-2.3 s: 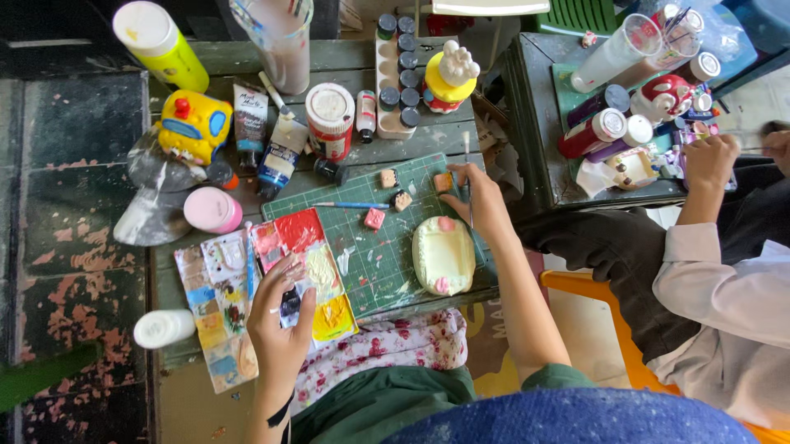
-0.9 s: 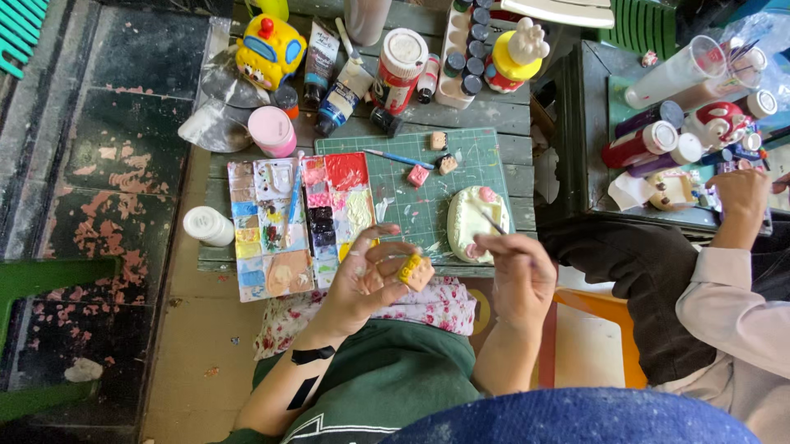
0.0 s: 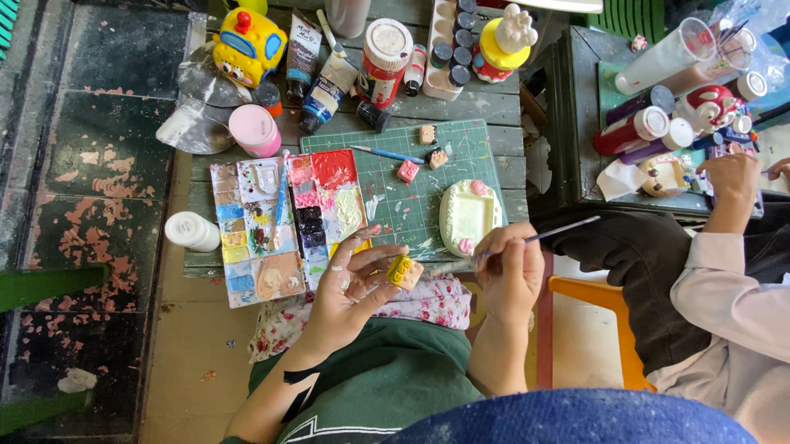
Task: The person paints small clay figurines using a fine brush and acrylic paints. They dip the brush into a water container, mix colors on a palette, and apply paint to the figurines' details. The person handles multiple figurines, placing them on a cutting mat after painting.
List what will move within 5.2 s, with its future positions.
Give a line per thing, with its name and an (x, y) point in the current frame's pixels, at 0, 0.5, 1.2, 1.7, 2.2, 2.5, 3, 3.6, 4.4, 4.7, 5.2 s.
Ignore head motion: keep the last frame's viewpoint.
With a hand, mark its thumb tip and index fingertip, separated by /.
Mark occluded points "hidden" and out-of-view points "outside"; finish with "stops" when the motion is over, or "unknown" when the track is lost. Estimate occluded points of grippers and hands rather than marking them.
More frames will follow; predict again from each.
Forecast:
small yellow-haired clay figurine: (405, 273) (405, 279) (406, 292) (410, 298) (400, 293) (250, 276) (245, 271) (351, 279) (368, 295) (368, 294) (363, 281)
long dark blue paintbrush: (533, 238) (506, 253) (509, 273) (538, 265) (523, 247) (424, 230) (410, 242) (450, 261) (467, 265) (475, 271) (472, 260)
left hand: (395, 289)/(377, 228) (391, 297)/(377, 236) (395, 310)/(380, 250) (399, 317)/(386, 261) (388, 310)/(371, 255) (248, 304)/(223, 238) (240, 292)/(210, 242) (342, 302)/(322, 260) (354, 311)/(343, 271) (355, 310)/(342, 271) (351, 296)/(350, 258)
right hand: (520, 241)/(501, 249) (490, 252)/(477, 261) (499, 269)/(483, 276) (514, 265)/(498, 271) (525, 240)/(508, 248) (419, 230)/(419, 227) (385, 230)/(386, 227) (439, 265)/(436, 265) (449, 271)/(442, 271) (454, 274)/(447, 274) (460, 262)/(451, 262)

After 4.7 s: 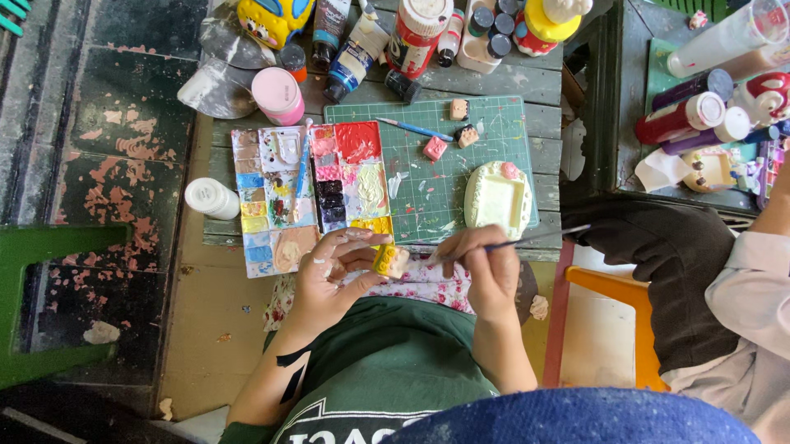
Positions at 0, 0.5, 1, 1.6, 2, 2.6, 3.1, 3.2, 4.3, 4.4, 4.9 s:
small yellow-haired clay figurine: (391, 260) (386, 248) (393, 252) (394, 250) (397, 250) (398, 248) (384, 245) stops
long dark blue paintbrush: (500, 245) (497, 234) (490, 246) (492, 261) (497, 254) (500, 251) (503, 266) (495, 260) (484, 246) (477, 244) (472, 239)
left hand: (377, 275)/(367, 236) (375, 262)/(374, 225) (384, 267)/(385, 232) (379, 265)/(383, 230) (378, 261)/(394, 235) (377, 256)/(399, 231) (368, 246)/(402, 235) (368, 244)/(400, 232) (368, 260)/(391, 229) stops
right hand: (477, 247)/(470, 247) (484, 235)/(476, 235) (476, 244)/(467, 244) (475, 254)/(469, 253) (482, 253)/(476, 249) (489, 245)/(483, 243) (484, 267)/(486, 257) (477, 259)/(477, 255) (466, 247)/(468, 244) (462, 243)/(464, 241) (453, 237)/(459, 234)

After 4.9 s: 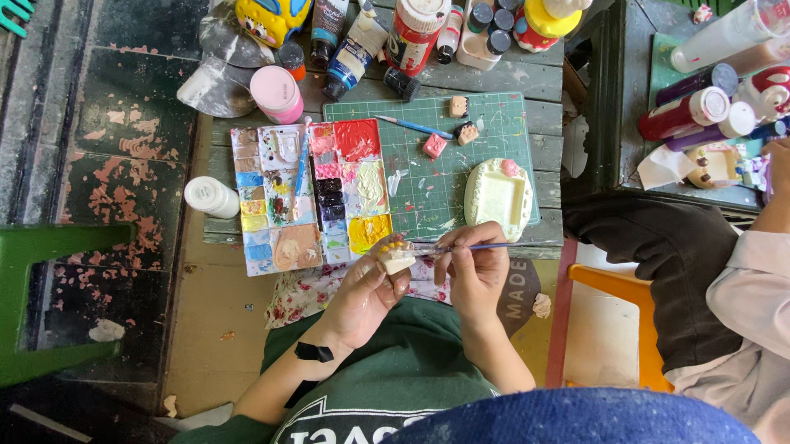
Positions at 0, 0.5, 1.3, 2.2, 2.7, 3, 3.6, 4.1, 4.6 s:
small yellow-haired clay figurine: (395, 257) (382, 245) (388, 256) (396, 260) (396, 264) (398, 268) (397, 265) stops
long dark blue paintbrush: (479, 247) (469, 311) (499, 245) (508, 237) (510, 237) (503, 226) stops
left hand: (374, 267)/(403, 241) (381, 267)/(364, 218) (383, 276)/(347, 226) (391, 279)/(359, 235) (390, 282)/(360, 243) (389, 282)/(361, 243) (390, 281)/(362, 245) (392, 281)/(364, 245) (398, 285)/(364, 239)
right hand: (461, 245)/(466, 241) (459, 288)/(452, 286) (484, 242)/(470, 247) (481, 234)/(473, 242) (479, 234)/(472, 244) (474, 226)/(467, 238) (470, 234)/(463, 248) (478, 227)/(468, 239) (486, 224)/(475, 238)

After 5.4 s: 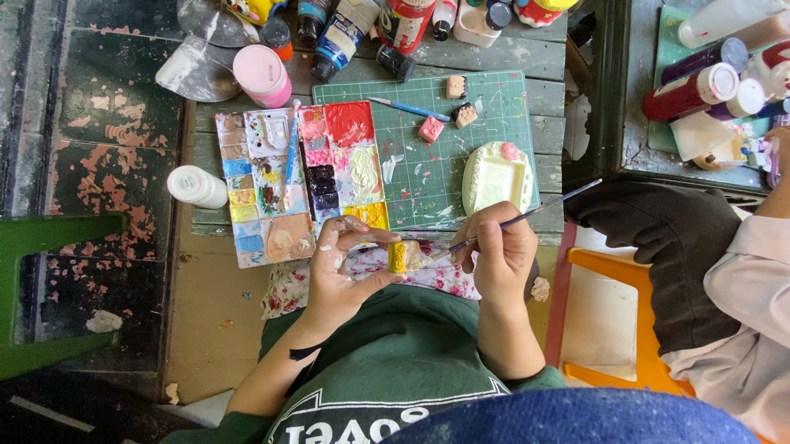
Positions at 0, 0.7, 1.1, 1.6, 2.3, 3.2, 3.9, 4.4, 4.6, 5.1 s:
small yellow-haired clay figurine: (404, 255) (405, 256) (401, 253) (392, 243) (389, 243) (388, 238) (395, 233) (400, 227) (399, 225) (403, 232)
long dark blue paintbrush: (510, 222) (509, 224) (506, 219) (522, 229) (506, 249) (510, 239) (509, 226) (514, 227) (516, 240) (511, 254)
left hand: (400, 277)/(364, 234) (401, 274)/(366, 234) (396, 271)/(363, 235) (396, 266)/(354, 228) (395, 266)/(358, 226) (396, 262)/(359, 223) (388, 250)/(376, 216) (379, 231)/(401, 219) (377, 233)/(407, 225) (384, 244)/(410, 232)
right hand: (488, 220)/(477, 233) (481, 223)/(471, 235) (484, 216)/(473, 229) (506, 223)/(492, 230) (491, 242)/(480, 241) (501, 234)/(488, 234) (506, 221)/(492, 224) (515, 220)/(500, 223) (505, 229)/(502, 229) (484, 239)/(487, 237)

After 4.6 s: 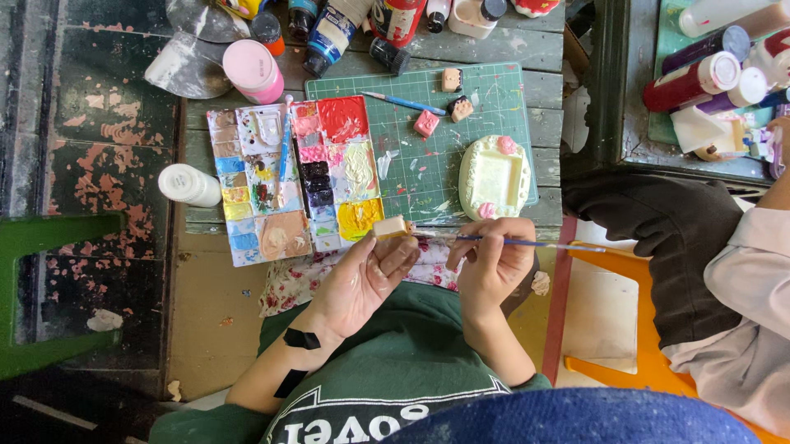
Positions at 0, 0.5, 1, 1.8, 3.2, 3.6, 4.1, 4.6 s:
small yellow-haired clay figurine: (390, 227) (394, 235) (399, 237) (397, 238) (400, 241) (402, 239) (406, 236) (413, 240)
long dark blue paintbrush: (509, 242) (503, 256) (505, 244) (504, 246) (492, 224) (510, 244) (518, 241) (518, 245)
left hand: (367, 236)/(399, 227) (374, 247)/(402, 235) (380, 247)/(408, 233) (378, 251)/(405, 236) (380, 249)/(409, 244) (380, 248)/(410, 239) (388, 246)/(415, 238) (392, 248)/(420, 242)
right hand: (497, 231)/(494, 231) (476, 242)/(479, 239) (484, 233)/(483, 233) (485, 237)/(482, 236) (481, 220)/(476, 217) (491, 234)/(488, 231) (503, 234)/(499, 233) (497, 238)/(492, 238)

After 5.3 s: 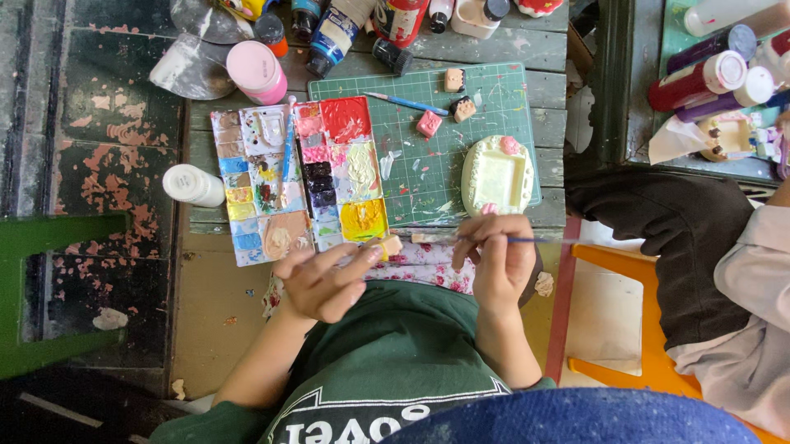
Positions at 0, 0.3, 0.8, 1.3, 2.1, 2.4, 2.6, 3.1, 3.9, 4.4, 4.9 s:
long dark blue paintbrush: (506, 239) (508, 249) (494, 235) (501, 231) (520, 224) (499, 228) (493, 232) (518, 243) (495, 222) (482, 242) (491, 218)
left hand: (365, 272)/(354, 282) (367, 277)/(358, 285) (368, 279)/(361, 291) (374, 261)/(361, 294) (371, 258)/(357, 289) (374, 263)/(359, 290) (373, 259)/(359, 288) (359, 267)/(349, 281) (367, 258)/(338, 236) (364, 254)/(339, 234) (368, 260)/(338, 237)
right hand: (494, 234)/(487, 234) (485, 244)/(475, 241) (476, 234)/(465, 236) (481, 233)/(471, 233) (493, 222)/(485, 227) (474, 227)/(469, 233) (469, 230)/(464, 237) (475, 238)/(468, 240) (478, 218)/(469, 223) (453, 239)/(449, 242) (460, 220)/(453, 227)

